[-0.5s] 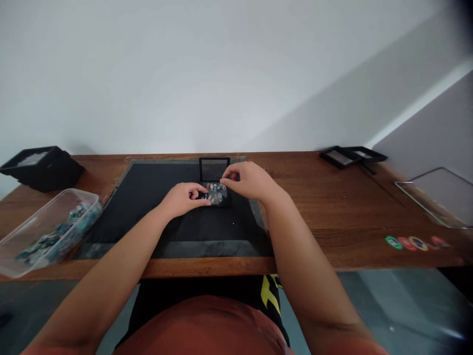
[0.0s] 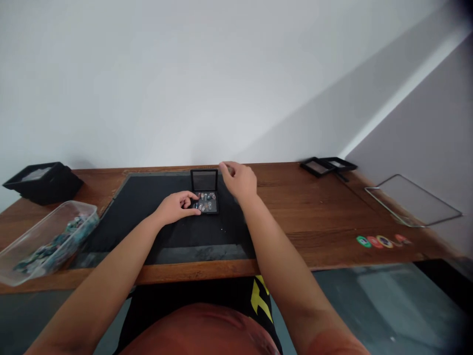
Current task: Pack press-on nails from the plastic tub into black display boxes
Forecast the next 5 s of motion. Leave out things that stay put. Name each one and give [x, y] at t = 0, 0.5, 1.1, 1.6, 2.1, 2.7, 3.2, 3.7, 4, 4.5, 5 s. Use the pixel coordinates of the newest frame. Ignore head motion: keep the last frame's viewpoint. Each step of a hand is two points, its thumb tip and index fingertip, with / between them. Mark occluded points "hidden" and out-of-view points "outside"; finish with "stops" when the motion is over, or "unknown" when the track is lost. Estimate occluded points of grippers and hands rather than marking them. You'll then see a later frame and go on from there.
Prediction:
left hand: [201, 212]/[196, 202] [200, 213]/[193, 206] [200, 210]/[195, 204] [198, 213]/[188, 200] [196, 206]/[190, 186] [204, 209]/[192, 184] [198, 212]/[188, 178] [202, 215]/[194, 184] stops
right hand: [221, 165]/[222, 168] [211, 170]/[215, 178] [210, 180]/[217, 186] [212, 201]/[219, 199] [212, 199]/[218, 197] [210, 202]/[217, 200] [212, 208]/[219, 206] [216, 219]/[222, 214] [216, 219]/[222, 213] [216, 220]/[222, 214] [212, 215]/[218, 208]

